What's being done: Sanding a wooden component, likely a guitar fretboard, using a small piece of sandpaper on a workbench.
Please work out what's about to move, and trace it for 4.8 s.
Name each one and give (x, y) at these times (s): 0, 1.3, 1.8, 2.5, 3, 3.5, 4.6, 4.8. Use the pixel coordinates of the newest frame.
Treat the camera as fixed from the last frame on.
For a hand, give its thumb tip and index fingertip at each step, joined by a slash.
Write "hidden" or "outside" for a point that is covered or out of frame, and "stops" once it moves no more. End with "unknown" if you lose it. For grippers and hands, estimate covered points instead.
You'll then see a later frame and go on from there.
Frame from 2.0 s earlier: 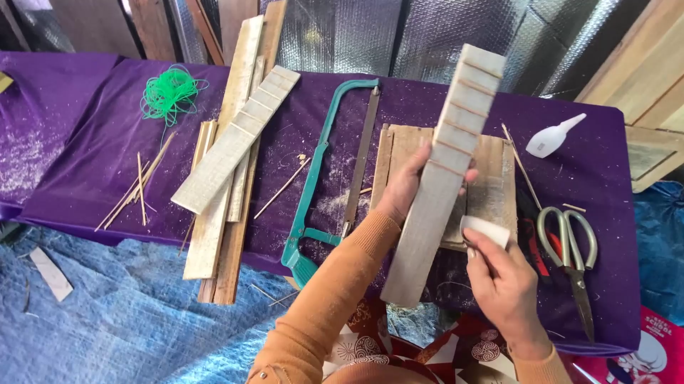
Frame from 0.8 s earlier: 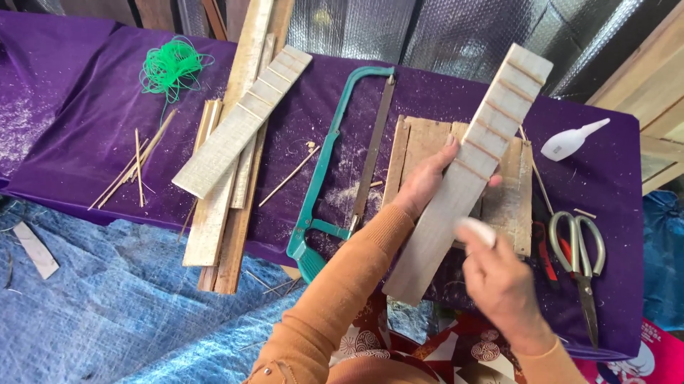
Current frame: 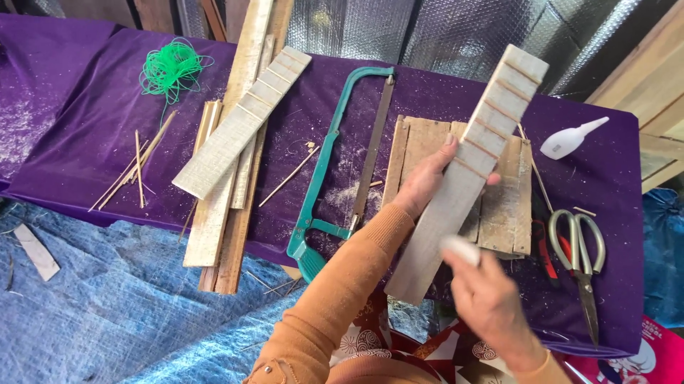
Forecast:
small white piece of sandpaper: (461, 250) (499, 191) (505, 197) (471, 177) (454, 196) (460, 198) (505, 193) (501, 189)
left hand: (453, 137)/(487, 150) (471, 144)/(469, 143) (473, 145)/(474, 144) (460, 136)/(485, 154) (451, 135)/(485, 142) (452, 133)/(486, 143) (470, 125)/(489, 141) (465, 130)/(477, 140)
right hand: (460, 271)/(445, 250) (487, 211)/(473, 191) (494, 215)/(482, 193) (467, 195)/(454, 172) (450, 216)/(436, 191) (457, 220)/(443, 196) (497, 216)/(486, 194) (492, 206)/(481, 186)

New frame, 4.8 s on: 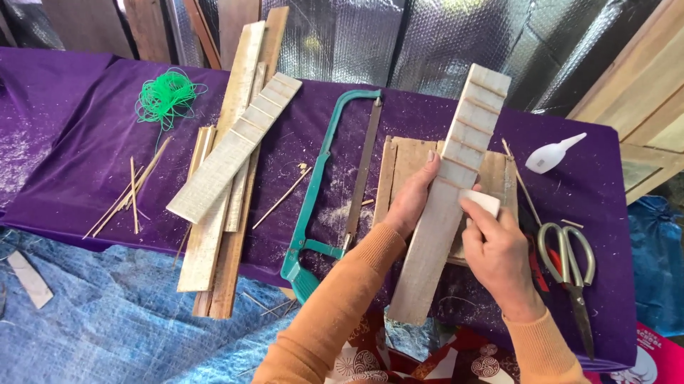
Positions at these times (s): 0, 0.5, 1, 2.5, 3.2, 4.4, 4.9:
small white piece of sandpaper: (481, 204) (441, 216) (443, 226) (464, 217) (491, 211) (453, 247) (438, 229)
right hand: (473, 220)/(462, 202) (439, 236)/(424, 213) (444, 245)/(428, 224) (456, 234)/(446, 219) (488, 231)/(474, 213) (447, 266)/(435, 250) (433, 248)/(421, 236)

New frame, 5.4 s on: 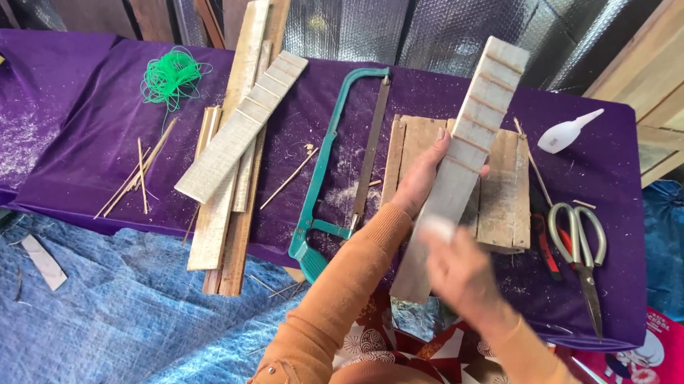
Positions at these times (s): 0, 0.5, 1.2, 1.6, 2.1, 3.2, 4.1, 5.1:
pale wooden fretboard with frets: (461, 170) (460, 172) (476, 173) (479, 185) (497, 201) (495, 211) (483, 179) (497, 182)
small white piece of sandpaper: (437, 229) (442, 295) (451, 305) (456, 310) (489, 280) (490, 262) (509, 264) (487, 264)
left hand: (446, 132)/(482, 148) (443, 132)/(481, 147) (470, 236)/(458, 205) (437, 263)/(442, 254) (436, 273)/(429, 279) (430, 280)/(424, 286) (445, 287)/(434, 252) (419, 265)/(452, 247)
right hand: (442, 248)/(425, 231) (432, 320)/(425, 303) (440, 303)/(434, 289) (445, 325)/(455, 300) (477, 290)/(469, 272) (479, 281)/(473, 265) (505, 293)/(497, 266) (478, 288)/(466, 268)

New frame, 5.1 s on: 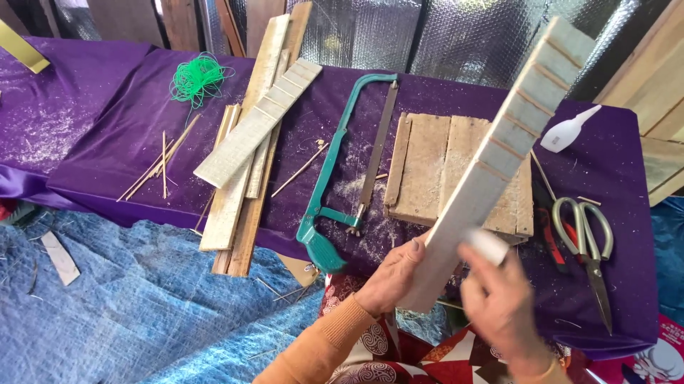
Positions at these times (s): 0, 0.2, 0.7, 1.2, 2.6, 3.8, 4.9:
pale wooden fretboard with frets: (495, 165) (476, 163) (480, 163) (489, 168) (359, 102) (288, 138) (288, 138)
pale wooden fretboard with frets: (259, 123) (259, 123) (259, 123) (259, 123) (259, 123) (252, 120) (278, 69)
small white piece of sandpaper: (486, 245) (445, 278) (456, 271) (469, 261) (531, 247) (518, 247) (527, 252)
left hand: (419, 241)/(452, 230) (408, 231)/(442, 231) (415, 227)/(449, 232) (419, 231)/(454, 238) (318, 181)/(323, 178) (260, 149)/(246, 159) (275, 141)/(236, 117)
right hand: (477, 270)/(465, 249) (444, 307)/(430, 284) (446, 295)/(436, 278) (450, 280)/(445, 262) (510, 251)/(511, 241) (500, 253)/(500, 244) (499, 264)/(500, 246)

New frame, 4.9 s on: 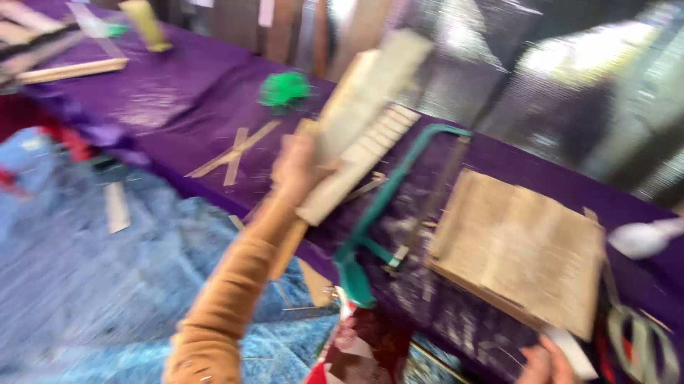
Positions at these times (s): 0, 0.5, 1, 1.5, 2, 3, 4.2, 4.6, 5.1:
pale wooden fretboard with frets: (363, 101) (500, 246) (563, 268) (505, 265) (521, 277) (525, 280) (522, 278) (526, 279) (522, 284)
small white piece of sandpaper: (570, 353) (549, 360) (528, 368) (505, 376) (579, 310) (548, 269) (581, 292) (562, 282) (545, 287)
left hand: (341, 165)/(312, 134) (498, 303)/(482, 242) (508, 262)/(533, 301) (483, 225)/(539, 269) (513, 250)/(541, 293) (518, 252)/(542, 292) (514, 250)/(540, 292) (508, 257)/(534, 281) (500, 266)/(527, 282)

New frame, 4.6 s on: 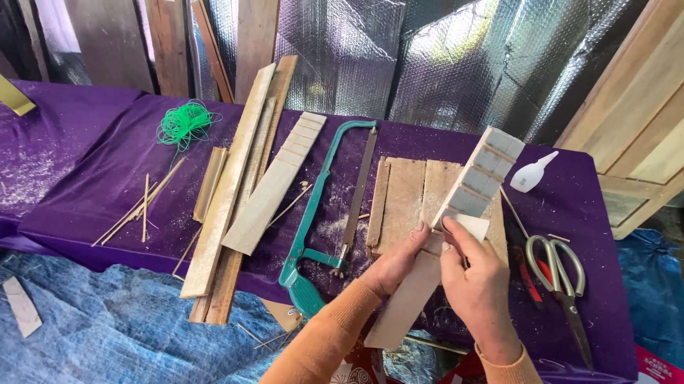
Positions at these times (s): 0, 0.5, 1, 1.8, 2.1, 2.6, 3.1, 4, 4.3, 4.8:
small white piece of sandpaper: (470, 227) (461, 236) (464, 238) (476, 243) (474, 241) (470, 241) (467, 244) (500, 227) (497, 225) (559, 251)
left hand: (426, 220)/(455, 234) (421, 230)/(449, 237) (417, 235)/(442, 225) (415, 236)/(429, 231) (416, 233)/(448, 234) (417, 234)/(448, 241) (417, 234)/(450, 229) (416, 232)/(444, 223) (417, 234)/(446, 224) (419, 235)/(461, 260)
right hand: (454, 247)/(449, 221) (446, 257)/(440, 230) (443, 257)/(442, 230) (453, 255)/(454, 232) (446, 253)/(451, 228) (443, 254)/(446, 231) (441, 263)/(443, 237) (443, 233)/(459, 229) (454, 231)/(458, 231) (510, 252)/(512, 255)

